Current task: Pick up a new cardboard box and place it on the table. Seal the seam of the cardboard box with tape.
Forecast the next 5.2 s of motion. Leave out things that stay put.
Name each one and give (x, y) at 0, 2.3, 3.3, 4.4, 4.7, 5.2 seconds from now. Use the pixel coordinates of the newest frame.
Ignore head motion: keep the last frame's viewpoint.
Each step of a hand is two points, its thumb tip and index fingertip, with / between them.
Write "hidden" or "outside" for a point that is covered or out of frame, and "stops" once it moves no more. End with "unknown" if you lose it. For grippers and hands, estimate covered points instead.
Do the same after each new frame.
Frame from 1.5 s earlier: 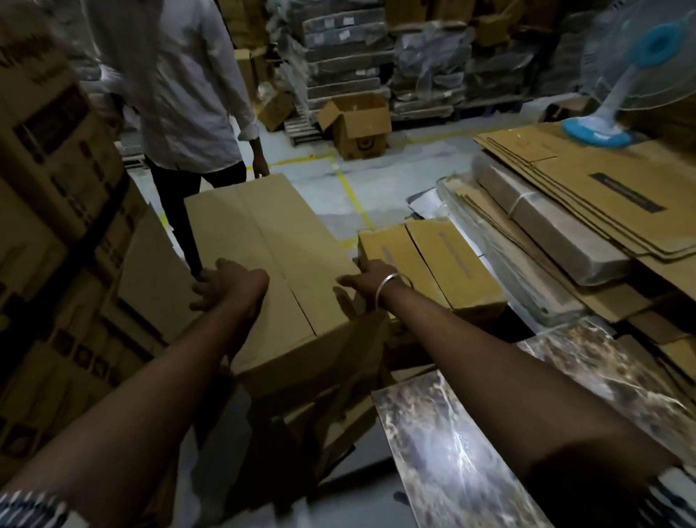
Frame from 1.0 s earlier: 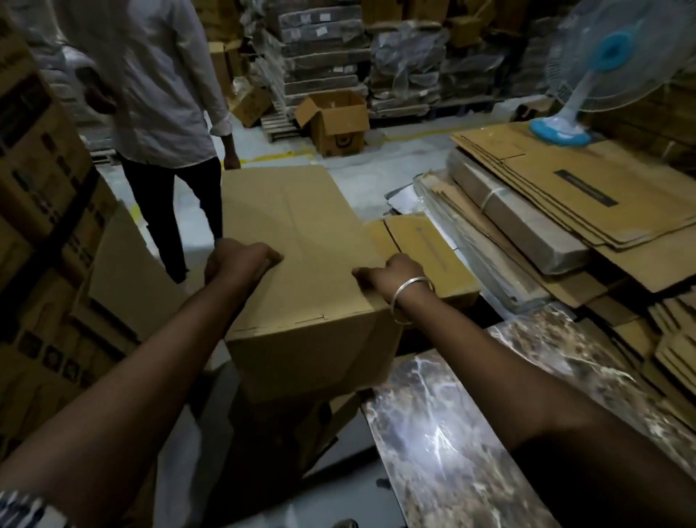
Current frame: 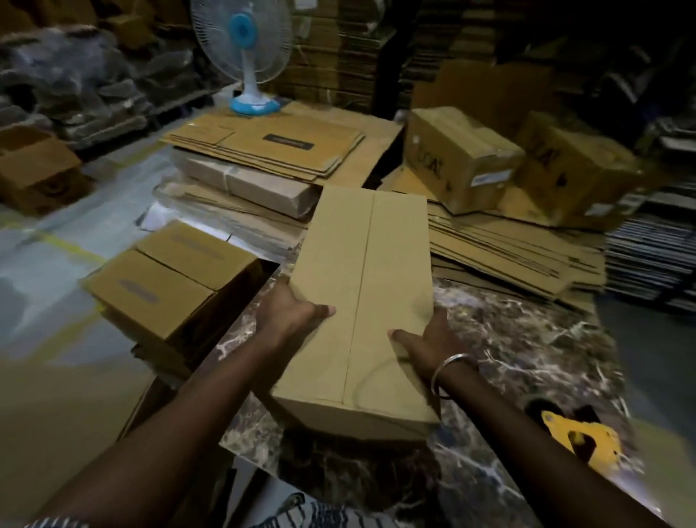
plain long cardboard box: (361, 305) (398, 333) stops
yellow and black tape dispenser: (582, 441) (563, 408) (448, 235) (426, 238) (426, 236) (421, 225)
left hand: (337, 306)/(304, 286) (411, 312)/(407, 277) (390, 258)/(402, 256) (392, 245)/(410, 275) (401, 261)/(407, 269) (396, 253)/(399, 255)
right hand: (388, 329)/(430, 310) (535, 428)/(547, 451) (462, 274)/(432, 297) (448, 278)/(418, 301) (448, 278)/(417, 301) (437, 264)/(413, 296)

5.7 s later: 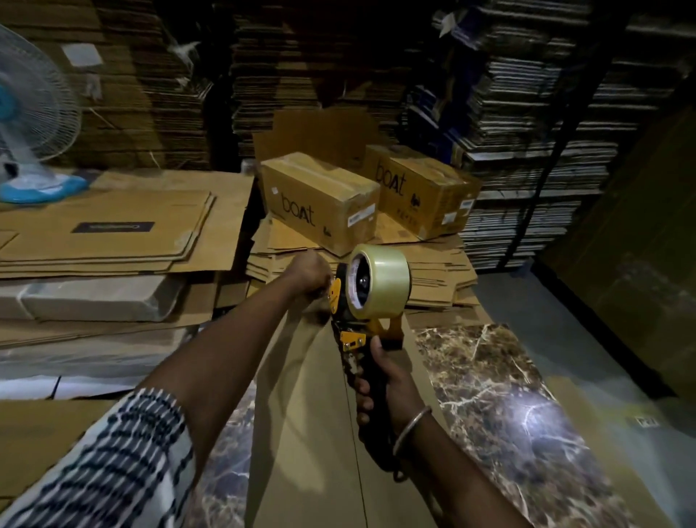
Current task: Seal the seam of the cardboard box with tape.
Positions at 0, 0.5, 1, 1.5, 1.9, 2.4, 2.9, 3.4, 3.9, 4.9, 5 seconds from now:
plain long cardboard box: (332, 392) (332, 392) (332, 392) (332, 392) (332, 392) (332, 392) (332, 392) (335, 410) (334, 410) (342, 410) (341, 397)
yellow and black tape dispenser: (365, 321) (354, 302) (347, 307) (346, 309) (350, 330) (357, 373) (360, 370) (359, 371) (352, 371) (361, 413) (363, 389)
left hand: (324, 274)/(324, 286) (323, 266)/(327, 272) (335, 271)/(333, 272) (322, 280)/(324, 281) (325, 281)/(323, 277) (331, 290)/(328, 275) (322, 293)/(316, 284) (327, 304)/(320, 279) (337, 325)/(344, 300) (342, 355)/(353, 323) (342, 339)/(350, 308)
right hand: (370, 336)/(354, 372) (353, 315)/(343, 352) (341, 317)/(336, 341) (342, 316)/(339, 343) (348, 338)/(350, 380) (353, 386)/(354, 429) (355, 386)/(353, 424) (354, 384)/(355, 433) (349, 380)/(355, 434) (360, 429)/(368, 489) (362, 403)/(371, 457)

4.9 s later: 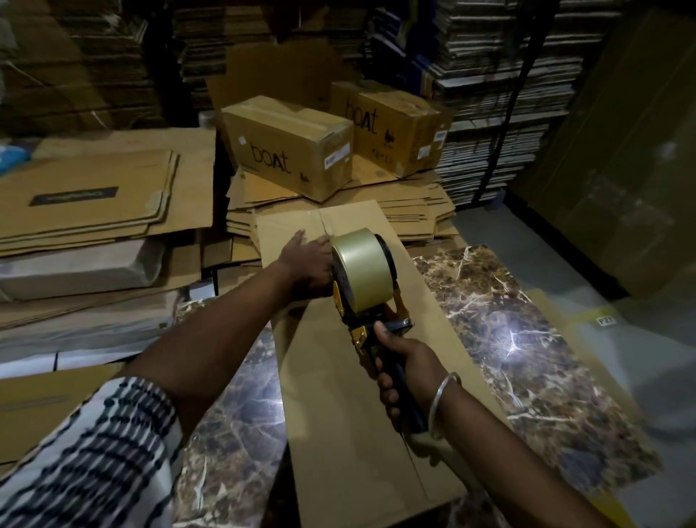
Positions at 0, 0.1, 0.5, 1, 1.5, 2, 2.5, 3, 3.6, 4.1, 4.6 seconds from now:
plain long cardboard box: (343, 343) (340, 331) (335, 312) (335, 307) (334, 311) (340, 291) (341, 294) (336, 270) (340, 280) (342, 269) (345, 265)
yellow and black tape dispenser: (370, 312) (368, 293) (363, 268) (381, 311) (379, 312) (380, 284) (395, 323) (385, 287) (417, 336) (427, 367) (434, 395)
left hand: (341, 278)/(347, 250) (339, 266)/(342, 238) (330, 253)/(338, 235) (347, 252)/(350, 221) (355, 283)/(359, 259) (353, 259)/(357, 238) (367, 265)/(367, 232) (356, 265)/(358, 249) (361, 264)/(367, 245) (390, 297)/(393, 260) (392, 293)/(391, 256)
right hand: (371, 325)/(383, 370) (369, 305)/(382, 347) (362, 275)/(378, 315) (386, 327)/(393, 372) (381, 326)/(391, 372) (383, 290)/(399, 335) (405, 333)/(392, 364) (391, 295)/(389, 335) (425, 353)/(415, 393) (436, 392)/(441, 445) (440, 424)/(448, 472)

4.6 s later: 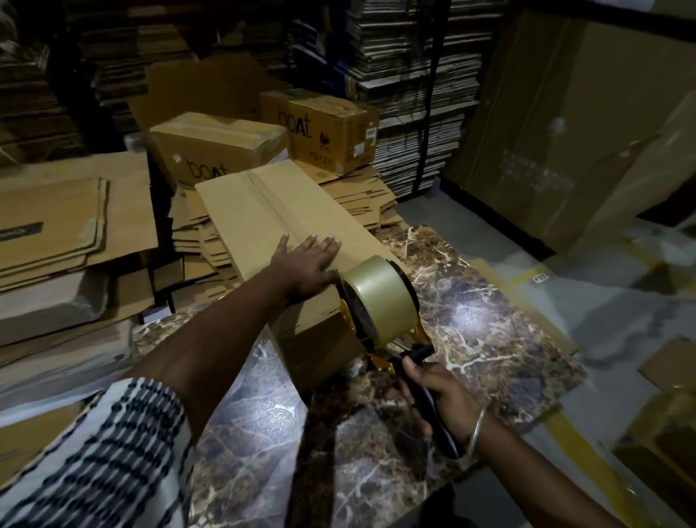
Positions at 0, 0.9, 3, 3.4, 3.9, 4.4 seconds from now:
plain long cardboard box: (298, 256) (300, 249) (307, 246) (307, 244) (304, 244) (300, 245)
yellow and black tape dispenser: (388, 340) (402, 357) (425, 352) (450, 337) (468, 340) (470, 336)
left hand: (343, 269)/(338, 238) (355, 275)/(360, 249) (367, 302)/(369, 305) (370, 303)/(369, 294) (367, 300)/(379, 292) (365, 296)/(391, 268)
right hand: (396, 361)/(409, 399) (415, 385)/(413, 407) (436, 377)/(427, 385) (459, 358)/(449, 380) (470, 364)/(458, 383) (473, 364)/(456, 384)

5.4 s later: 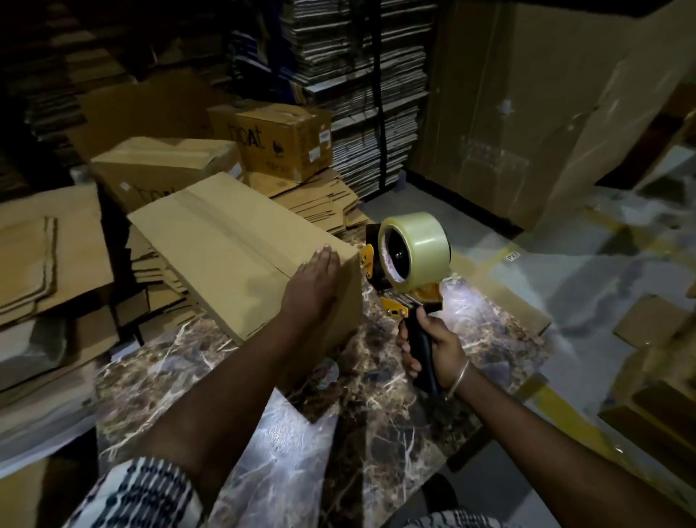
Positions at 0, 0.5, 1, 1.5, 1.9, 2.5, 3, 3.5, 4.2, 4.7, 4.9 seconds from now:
plain long cardboard box: (248, 267) (263, 276) (258, 300) (260, 299) (263, 301) (322, 266) (325, 262) (331, 268) stops
yellow and black tape dispenser: (406, 285) (360, 229) (320, 230) (318, 237) (318, 239) (284, 270) (258, 296) (268, 286) (269, 286) (250, 313) (243, 315)
left hand: (333, 291)/(332, 245) (321, 331)/(338, 282) (332, 352)/(322, 314) (314, 340)/(268, 360) (320, 328)/(271, 362) (282, 363)/(253, 357) (281, 364)/(261, 368) (200, 338)/(222, 330) (234, 325)/(244, 327) (201, 348)/(200, 345) (201, 347)/(199, 339)
right hand: (413, 311)/(399, 339) (376, 247)/(368, 283) (336, 249)/(330, 285) (338, 254)/(326, 290) (338, 258)/(328, 293) (303, 289)/(309, 320) (293, 310)/(293, 339) (292, 308)/(294, 335) (294, 313)/(297, 337) (291, 340)/(300, 354) (277, 348)/(292, 362)

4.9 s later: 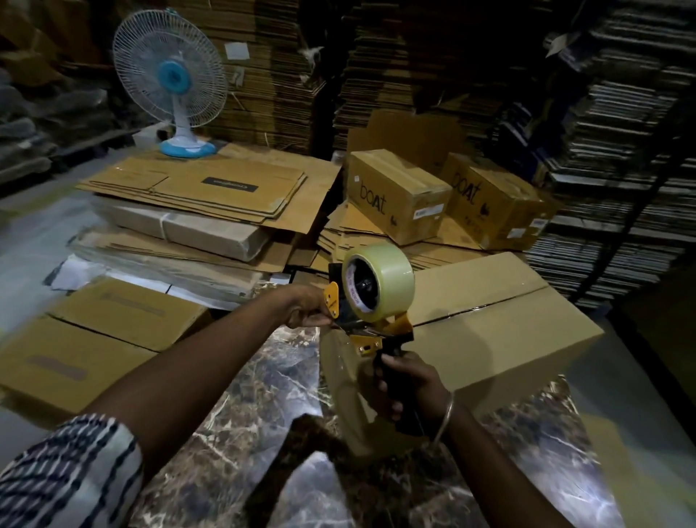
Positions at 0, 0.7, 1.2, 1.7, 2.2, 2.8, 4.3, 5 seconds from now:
plain long cardboard box: (459, 335) (459, 335) (459, 335) (459, 335) (459, 335) (459, 335) (475, 326) (485, 330)
yellow and black tape dispenser: (372, 318) (362, 320) (345, 317) (340, 316) (345, 318) (354, 303) (381, 370) (392, 361)
left hand: (326, 316)/(330, 310) (328, 282)/(326, 288) (324, 273)/(318, 284) (317, 281)/(314, 292) (320, 288)/(321, 294) (340, 266)/(337, 282) (331, 274)/(356, 285) (362, 272)/(362, 282)
right hand: (376, 360)/(378, 380) (366, 339)/(356, 378) (352, 336)/(340, 377) (345, 335)/(336, 376) (347, 334)/(338, 380) (360, 317)/(353, 355) (384, 400)/(384, 440) (391, 388)/(390, 428)

